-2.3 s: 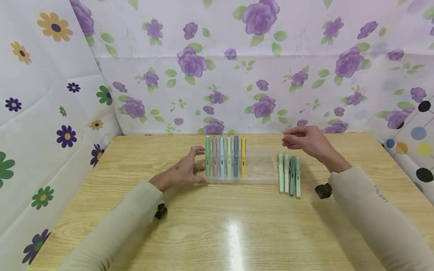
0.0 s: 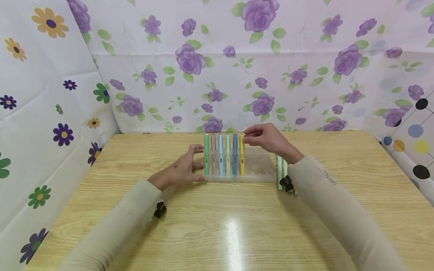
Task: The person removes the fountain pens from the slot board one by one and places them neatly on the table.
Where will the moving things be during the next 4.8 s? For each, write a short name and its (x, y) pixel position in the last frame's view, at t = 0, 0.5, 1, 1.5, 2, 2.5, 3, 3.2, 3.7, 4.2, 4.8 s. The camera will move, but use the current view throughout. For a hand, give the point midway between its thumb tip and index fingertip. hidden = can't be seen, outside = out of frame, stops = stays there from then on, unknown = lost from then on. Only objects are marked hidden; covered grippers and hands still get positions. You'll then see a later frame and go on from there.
yellow fountain pen: (242, 154) (243, 154) (249, 151) (261, 152) (273, 153) (284, 155) (295, 158) (299, 159) (305, 163) (305, 167) (305, 173)
right hand: (240, 137) (238, 137) (246, 131) (258, 131) (270, 132) (281, 133) (292, 136) (295, 136) (300, 141) (301, 146) (300, 152)

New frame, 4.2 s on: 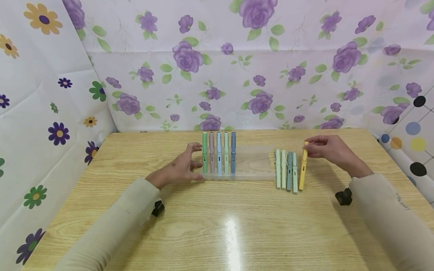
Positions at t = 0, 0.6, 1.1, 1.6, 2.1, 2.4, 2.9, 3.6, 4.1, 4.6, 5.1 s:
yellow fountain pen: (304, 166) (303, 171) (302, 174) (299, 174) (299, 174) (302, 181) stops
right hand: (300, 144) (298, 150) (297, 154) (295, 156) (295, 156) (298, 153) (296, 147) (281, 138) (268, 134) (257, 134) (247, 133)

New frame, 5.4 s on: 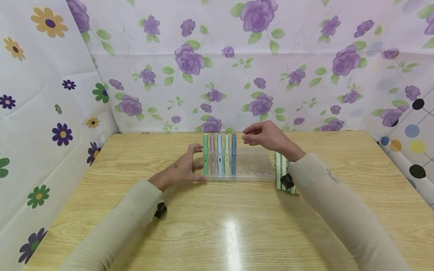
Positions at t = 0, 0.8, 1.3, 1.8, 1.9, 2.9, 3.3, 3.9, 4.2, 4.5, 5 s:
dark blue fountain pen: (234, 154) (234, 154) (235, 152) (247, 150) (250, 151) (279, 153) (289, 154) (302, 161) (307, 166) (309, 171) (308, 177)
right hand: (241, 136) (230, 136) (233, 132) (245, 128) (248, 128) (277, 129) (287, 131) (299, 138) (304, 143) (305, 147) (303, 153)

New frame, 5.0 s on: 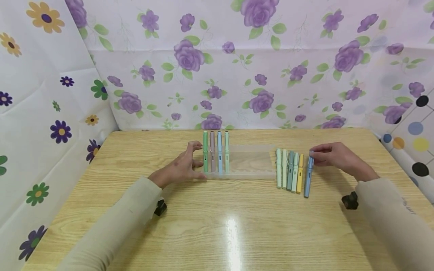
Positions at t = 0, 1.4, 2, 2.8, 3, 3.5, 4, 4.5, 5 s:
right hand: (304, 151) (301, 156) (306, 150) (304, 143) (298, 139) (282, 133) (260, 129) (245, 130) (234, 130)

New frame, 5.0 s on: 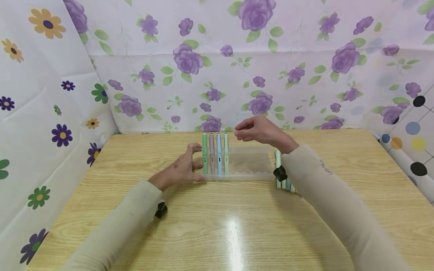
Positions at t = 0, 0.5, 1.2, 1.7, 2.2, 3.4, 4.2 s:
pale mint green fountain pen: (227, 154) (227, 154) (226, 154) (229, 148) (241, 147) (277, 148) (307, 155)
right hand: (233, 132) (227, 135) (222, 137) (227, 129) (238, 125) (275, 123) (305, 131)

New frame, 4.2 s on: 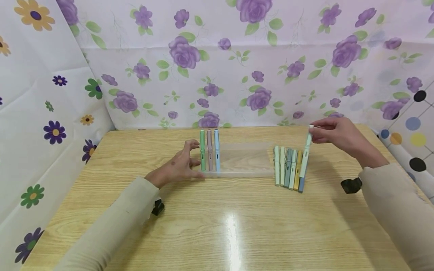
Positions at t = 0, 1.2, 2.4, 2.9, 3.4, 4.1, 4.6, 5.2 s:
pale mint green fountain pen: (307, 152) (314, 171) (308, 174) (308, 175) (310, 179) stops
right hand: (304, 128) (312, 148) (305, 154) (305, 154) (310, 145) (300, 133) (284, 128) (264, 128)

